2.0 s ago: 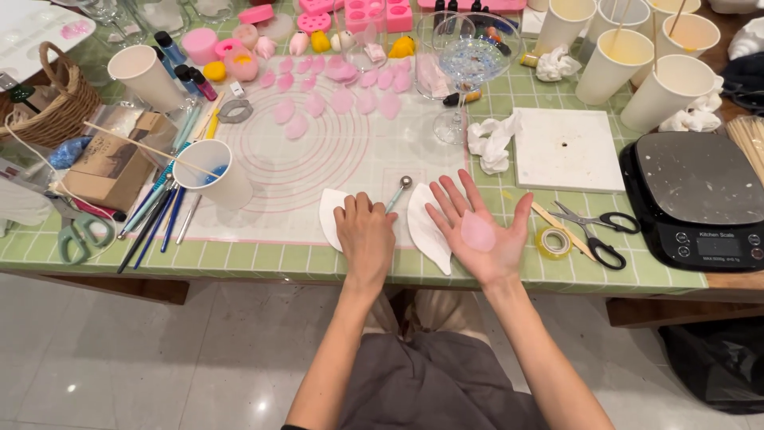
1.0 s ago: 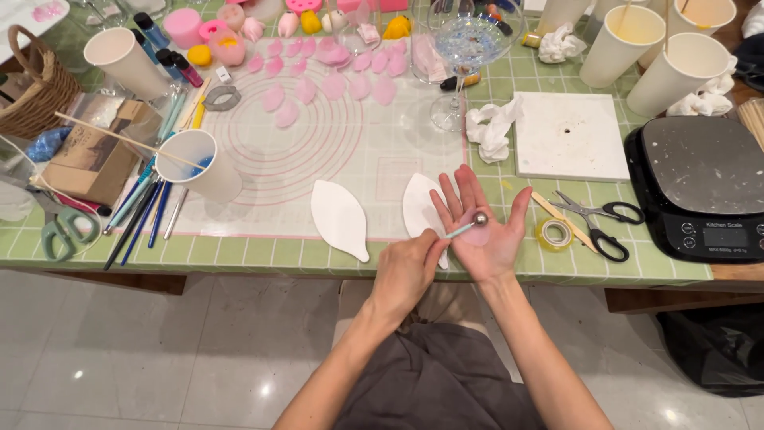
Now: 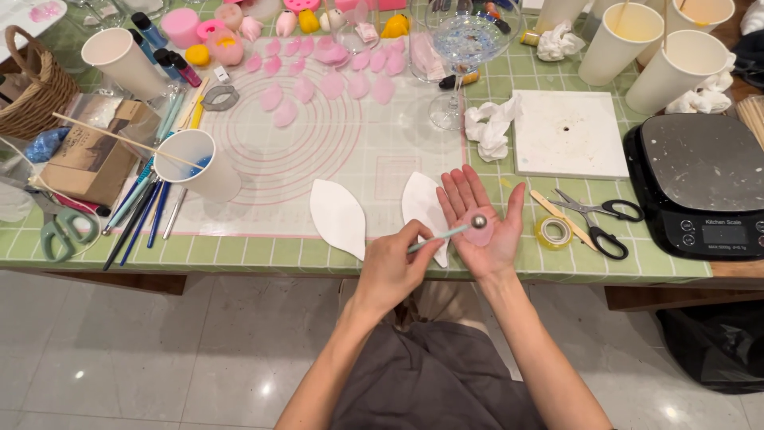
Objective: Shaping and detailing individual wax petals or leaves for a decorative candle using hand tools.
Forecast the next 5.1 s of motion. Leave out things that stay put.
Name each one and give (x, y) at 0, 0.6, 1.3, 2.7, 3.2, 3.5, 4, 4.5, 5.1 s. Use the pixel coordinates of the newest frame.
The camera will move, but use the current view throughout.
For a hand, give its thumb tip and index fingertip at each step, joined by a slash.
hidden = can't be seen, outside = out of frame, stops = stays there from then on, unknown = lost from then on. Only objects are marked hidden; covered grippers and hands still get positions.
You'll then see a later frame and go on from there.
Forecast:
metal ball tool with teal handle: (449, 234) (439, 225) (438, 228) (459, 254) (461, 254) (454, 251) (453, 237) (467, 255) (449, 250)
left hand: (435, 238)/(428, 237) (427, 232)/(416, 241) (423, 232)/(413, 241) (454, 268)/(451, 258) (451, 266)/(450, 258) (443, 260)/(442, 254) (441, 257)/(442, 244) (459, 271)/(457, 269) (434, 261)/(433, 254)
right hand: (530, 183)/(465, 168) (525, 185)/(463, 169) (525, 186)/(467, 170) (537, 189)/(471, 167) (534, 182)/(484, 176) (531, 181)/(482, 177) (530, 180)/(480, 179) (533, 181)/(477, 180) (542, 184)/(485, 184)

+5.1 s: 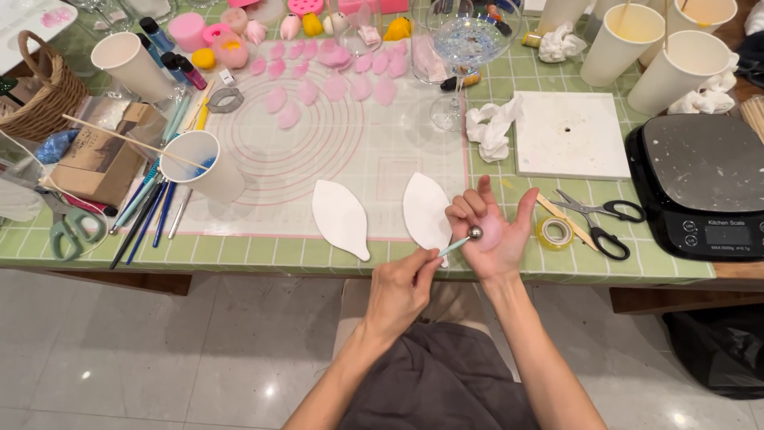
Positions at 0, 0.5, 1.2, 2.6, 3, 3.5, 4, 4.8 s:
metal ball tool with teal handle: (449, 250) (451, 251) (444, 229) (402, 201) stops
pink wax petal: (487, 231) (485, 228) (475, 234) (412, 190) (404, 176) (418, 177) (408, 124) (398, 116)
left hand: (434, 261)/(433, 254) (438, 262)/(435, 258) (438, 239)/(422, 242) (399, 171)/(397, 159) (383, 165)/(387, 148) (401, 166)/(410, 157) (392, 111)/(404, 108) (386, 107)/(392, 102)
right hand: (542, 185)/(485, 184) (544, 186)/(484, 181) (527, 182)/(449, 174) (447, 137)/(384, 147) (410, 181)/(396, 190) (422, 178)/(405, 192) (417, 124)/(397, 137) (403, 112)/(386, 126)

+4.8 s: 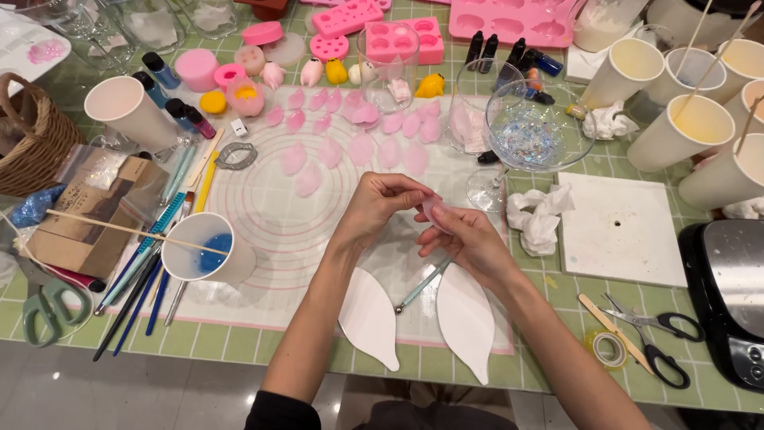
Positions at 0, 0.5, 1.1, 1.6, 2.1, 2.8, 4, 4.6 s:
pink wax petal: (433, 209) (431, 213) (433, 212) (449, 195) (439, 204) (442, 220) (441, 204) (400, 182)
left hand: (420, 197)/(427, 191) (415, 200)/(426, 192) (420, 197)/(426, 195) (427, 199)/(433, 193) (431, 199)/(433, 195) (435, 208)/(434, 204) (431, 205)/(427, 205) (384, 182)/(380, 186)
right hand: (442, 209)/(419, 218) (441, 214)/(419, 222) (440, 213)/(418, 221) (450, 201)/(428, 201) (441, 208)/(435, 202) (452, 204)/(449, 195) (450, 205)/(441, 201) (445, 207)/(441, 194)

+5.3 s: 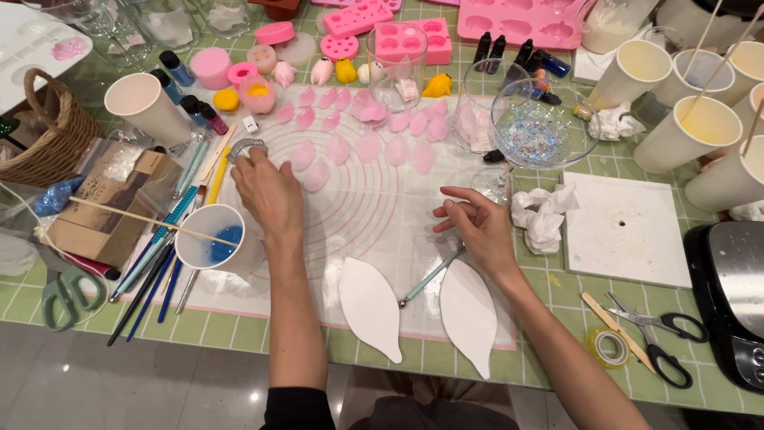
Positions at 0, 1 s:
long wooden stirring skewer: (153, 221) (161, 246)
left hand: (287, 168)/(266, 156) (152, 210)/(164, 222)
right hand: (448, 206)/(441, 193) (318, 284)/(318, 225)

